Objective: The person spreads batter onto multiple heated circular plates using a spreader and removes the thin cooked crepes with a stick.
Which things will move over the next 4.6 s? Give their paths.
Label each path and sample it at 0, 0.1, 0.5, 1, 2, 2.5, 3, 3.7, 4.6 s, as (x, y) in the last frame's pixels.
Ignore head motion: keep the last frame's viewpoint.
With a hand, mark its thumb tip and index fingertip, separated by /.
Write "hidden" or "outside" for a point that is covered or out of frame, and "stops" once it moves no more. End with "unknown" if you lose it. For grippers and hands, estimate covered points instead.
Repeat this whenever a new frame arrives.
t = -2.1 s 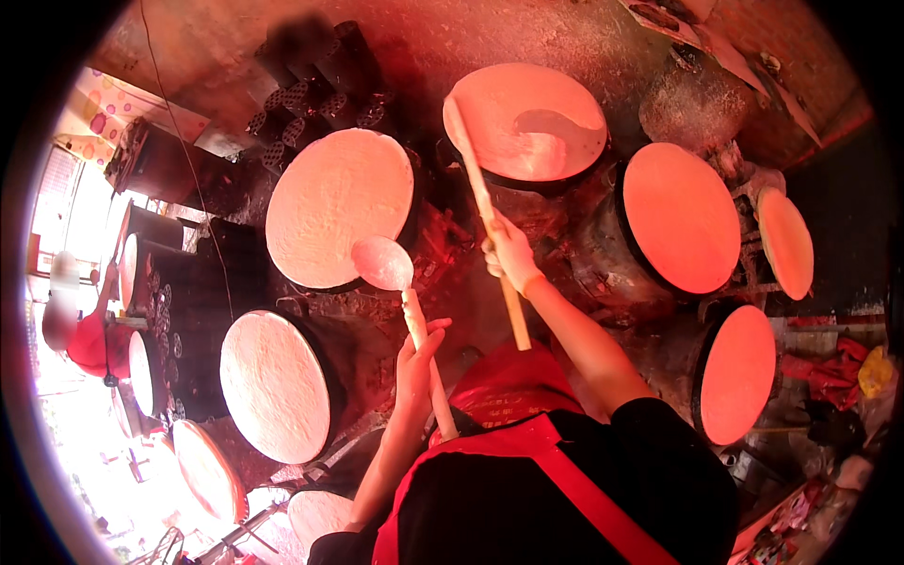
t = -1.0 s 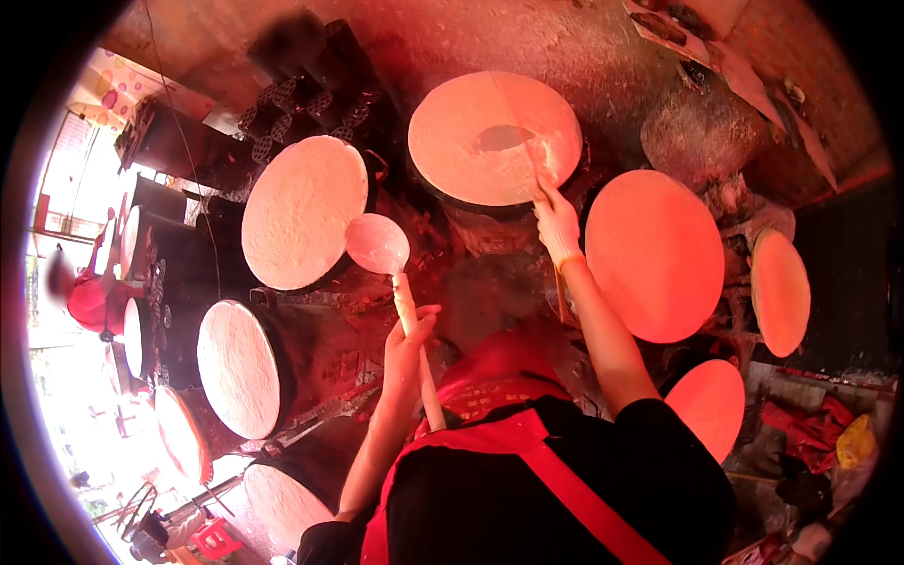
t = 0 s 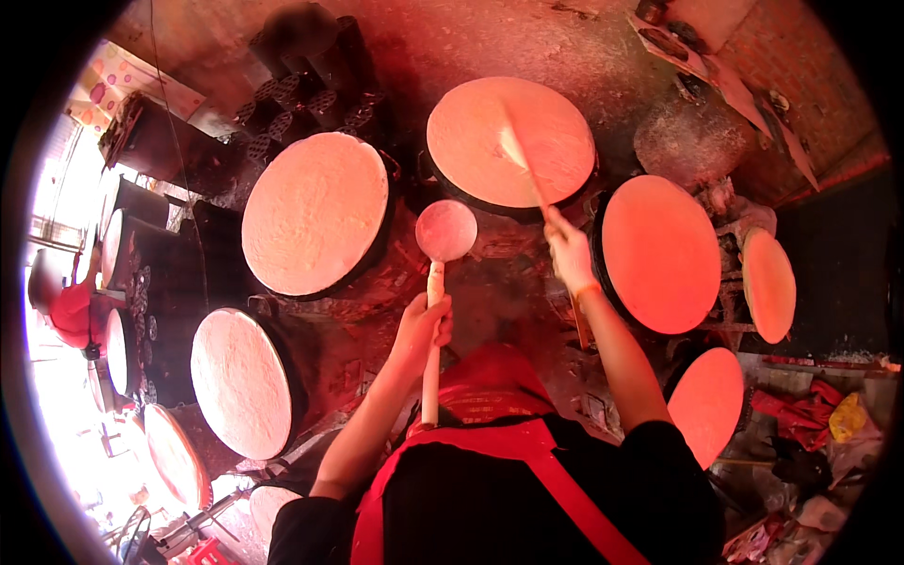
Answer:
metal ladle with wooden handle: (436, 280) (434, 259) (473, 190) (451, 237) (320, 445) (309, 438) (278, 417) (292, 463) outside
long flat wooden spreader stick: (544, 209) (529, 228) (512, 240) (513, 239) (283, 292) (241, 261) (259, 130) (185, 101) (126, 380)
thin round crepe: (315, 213) (315, 213) (315, 213) (315, 213) (315, 213) (313, 211) (305, 181) (260, 151) (159, 443)
left hand: (452, 296)/(449, 300) (450, 271)/(446, 275) (485, 197)/(478, 200) (455, 239)/(464, 241) (331, 446)/(332, 439) (317, 444)/(313, 431) (288, 423)/(286, 406) (305, 470)/(298, 456) outside
right hand: (554, 229)/(556, 216) (547, 262)/(548, 249) (517, 263)/(517, 248) (543, 269)/(541, 250) (312, 294)/(290, 258) (289, 253)/(294, 252) (287, 160)/(290, 158) (204, 124)/(199, 129) (127, 401)/(132, 400)

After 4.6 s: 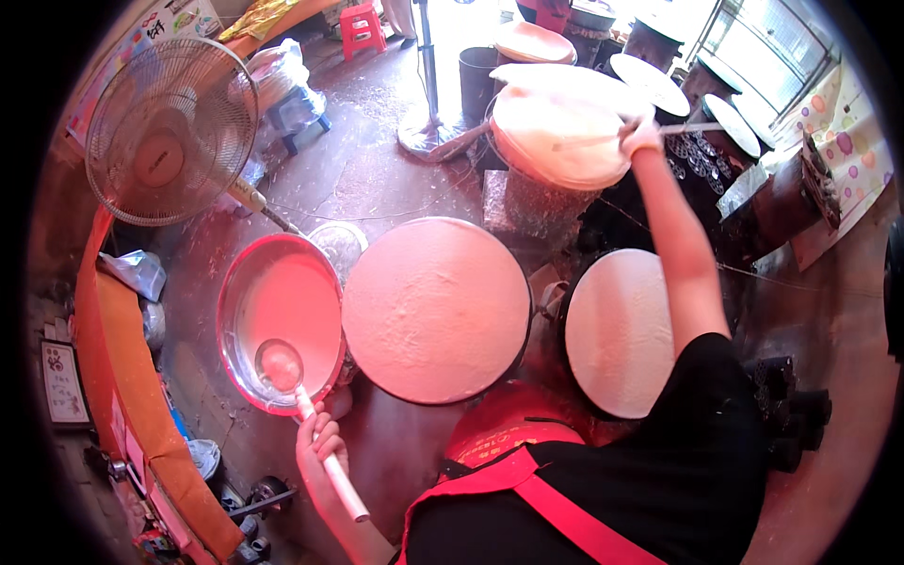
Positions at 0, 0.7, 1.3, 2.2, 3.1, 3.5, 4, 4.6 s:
metal ladle with wooden handle: (305, 405) (290, 412) (314, 360) (167, 349) (591, 486) (742, 448) (733, 462) (733, 460)
long flat wooden spreader stick: (664, 130) (622, 221) (334, 325) (352, 324) (629, 503) (685, 527) (664, 521) (691, 487)
thin round crepe: (568, 113) (548, 126) stops
left hand: (309, 415)/(318, 407) (285, 428)/(298, 417) (314, 357)/(313, 353) (166, 343)/(181, 352) (571, 481)/(576, 502) (729, 455)/(722, 453) (711, 475)/(712, 466) (711, 470)/(703, 475)
right hand: (640, 111)/(636, 116) (612, 207)/(607, 209) (365, 351)/(348, 324) (427, 359)/(400, 333) (608, 529)/(616, 518) (672, 542)/(689, 527) (651, 531)/(664, 521) (684, 496)/(692, 487)

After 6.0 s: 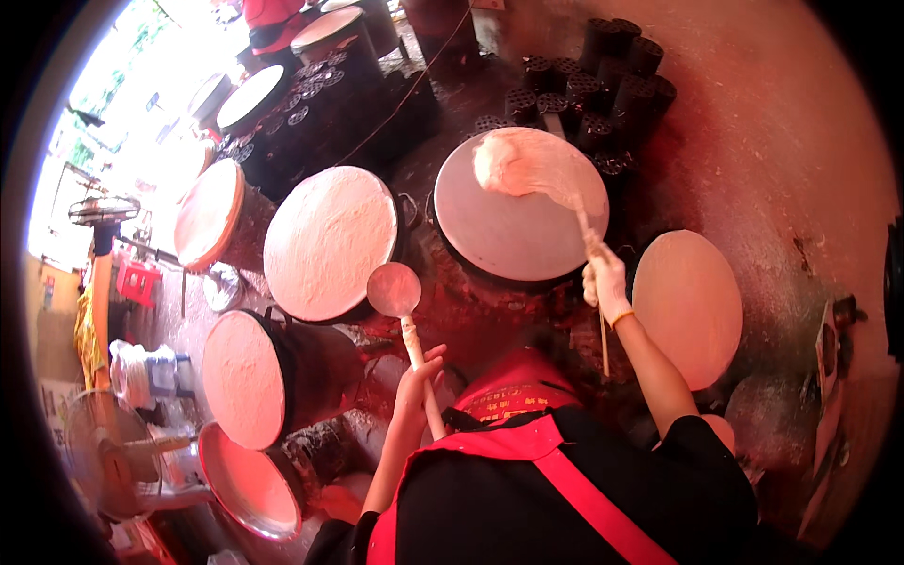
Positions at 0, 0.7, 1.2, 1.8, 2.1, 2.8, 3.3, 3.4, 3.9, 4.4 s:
metal ladle with wooden handle: (411, 336) (429, 365) (434, 396) (402, 362) (364, 406) (344, 422) (371, 411) (384, 408) (428, 379) (443, 362)
long flat wooden spreader stick: (588, 237) (574, 205) (539, 204) (598, 311) (479, 264) (524, 272) (545, 287) (549, 276) (597, 249) (553, 271)
left hand: (439, 361)/(443, 350) (460, 368)/(458, 356) (458, 396)/(465, 386) (422, 381)/(430, 377) (385, 424)/(395, 416) (368, 446)/(375, 432) (395, 436)/(402, 423) (409, 431)/(416, 417) (455, 403)/(465, 395) (460, 385)/(467, 385)
right hand: (593, 247)/(592, 236) (575, 206)/(565, 197) (570, 217)/(552, 213) (628, 339)/(616, 326) (485, 279)/(478, 275) (526, 273)/(524, 265) (552, 295)/(548, 282) (558, 279)/(550, 275) (606, 260)/(597, 249) (549, 278)/(548, 263)

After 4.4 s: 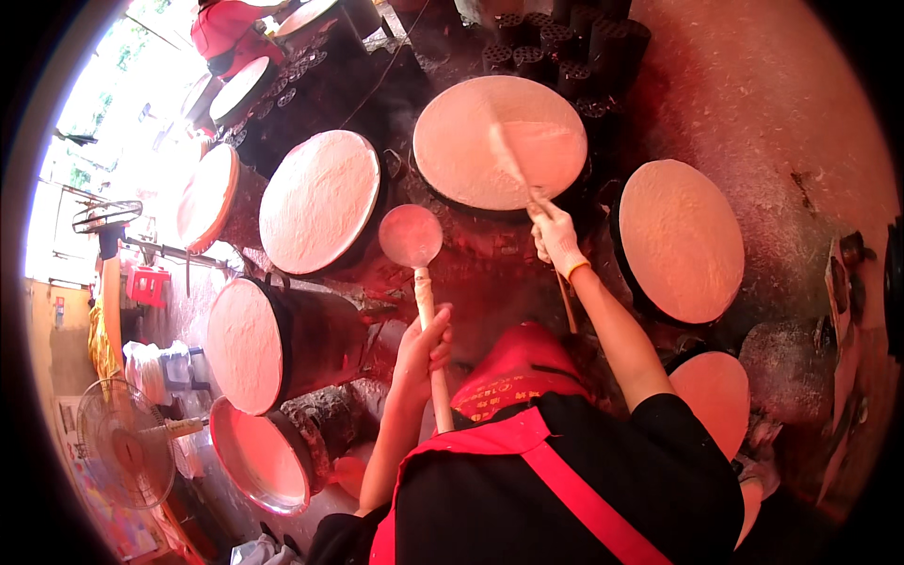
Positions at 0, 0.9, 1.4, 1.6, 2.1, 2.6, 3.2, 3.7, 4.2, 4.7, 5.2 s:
metal ladle with wooden handle: (424, 290) (461, 203) (443, 221) (422, 258) (383, 342) (355, 384) (363, 381) (366, 395) (332, 392) (296, 394) (265, 383)
long flat wooden spreader stick: (535, 202) (579, 220) (575, 200) (518, 239) (373, 292) (370, 412) (376, 409) (376, 425) (328, 380) (331, 262) (232, 192)
thin round crepe: (319, 201) (319, 201) (319, 201) (319, 201) (319, 201) (319, 201) (319, 201) (319, 201) (319, 201) (315, 205) (263, 184)
left hand: (442, 312)/(450, 313) (475, 210)/(473, 219) (452, 225)/(449, 230) (436, 264)/(429, 270) (387, 336)/(399, 349) (367, 398)/(369, 390) (370, 396)/(378, 387) (375, 408)/(382, 400) (338, 396)/(352, 397) (306, 406)/(311, 394) (272, 399)/(276, 381)
right hand: (531, 208)/(530, 196) (580, 239)/(583, 227) (580, 204)/(573, 203) (538, 257)/(538, 242) (427, 329)/(432, 313) (516, 271)/(514, 270) (532, 241)/(532, 241) (519, 254)/(518, 255) (364, 376)/(338, 356) (356, 245)/(350, 239) (239, 169)/(244, 166)

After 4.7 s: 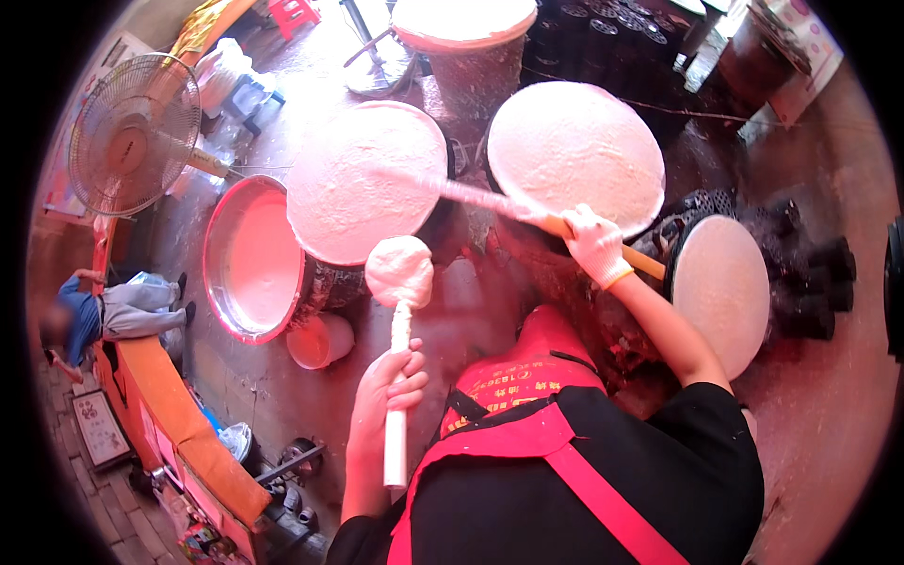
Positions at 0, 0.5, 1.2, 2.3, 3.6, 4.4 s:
metal ladle with wooden handle: (401, 328) (383, 294) (291, 130) (615, 137) (439, 260) (448, 300)
long flat wooden spreader stick: (530, 215) (542, 57) (554, 18) (691, 213) (617, 195) (627, 183)
thin round crepe: (575, 158) (573, 91) (470, 15) stops
left hand: (404, 354)/(417, 344) (378, 322)/(400, 307) (290, 144)/(304, 139) (611, 152)/(603, 136) (438, 275)/(450, 305) (452, 304)/(476, 308)
right hand: (566, 233)/(568, 223) (579, 54)/(585, 58) (538, 18)/(536, 21) (703, 254)/(699, 229) (620, 203)/(623, 187) (632, 191)/(629, 178)

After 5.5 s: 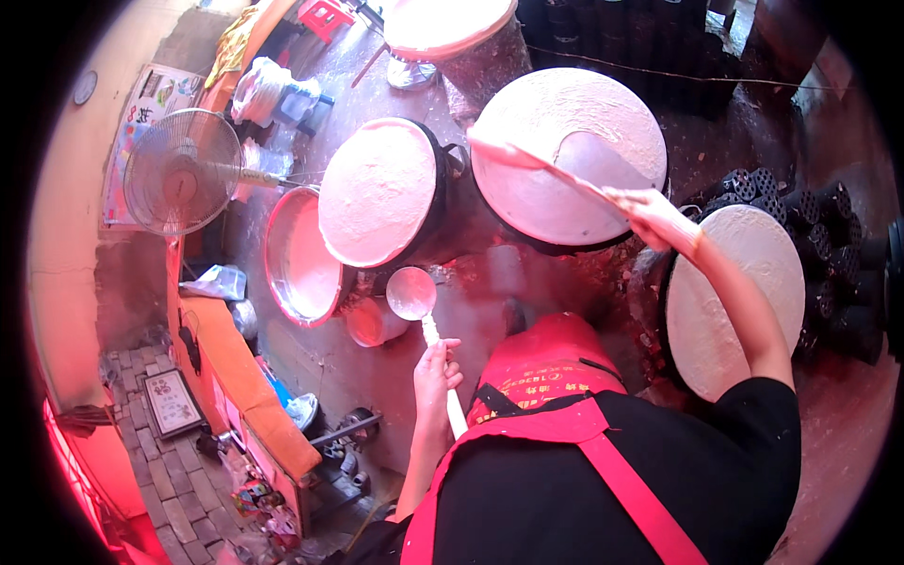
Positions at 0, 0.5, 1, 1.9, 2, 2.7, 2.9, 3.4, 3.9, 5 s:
metal ladle with wooden handle: (431, 336) (408, 284) (337, 329) (394, 312) (404, 310) (424, 297) (429, 297) (439, 297) (489, 206) (391, 342)
long flat wooden spreader stick: (600, 196) (607, 300) (484, 162) (591, 244) (590, 246) (635, 234) (600, 234) (595, 232) (610, 276) (518, 285)
left hand: (440, 341)/(456, 342) (416, 303)/(430, 311) (347, 344)/(357, 351) (405, 331)/(416, 338) (415, 326)/(425, 333) (427, 311)/(439, 315) (432, 314)/(439, 316) (444, 322)/(444, 321) (496, 223)/(491, 225) (393, 350)/(400, 351)
right hand: (619, 202)/(607, 192) (625, 328)/(621, 308) (483, 162)/(484, 157) (596, 265)/(595, 249) (593, 253)/(591, 241) (624, 225)/(629, 206) (591, 232)/(604, 216) (589, 235)/(594, 220) (600, 305)/(616, 290) (544, 334)/(551, 309)

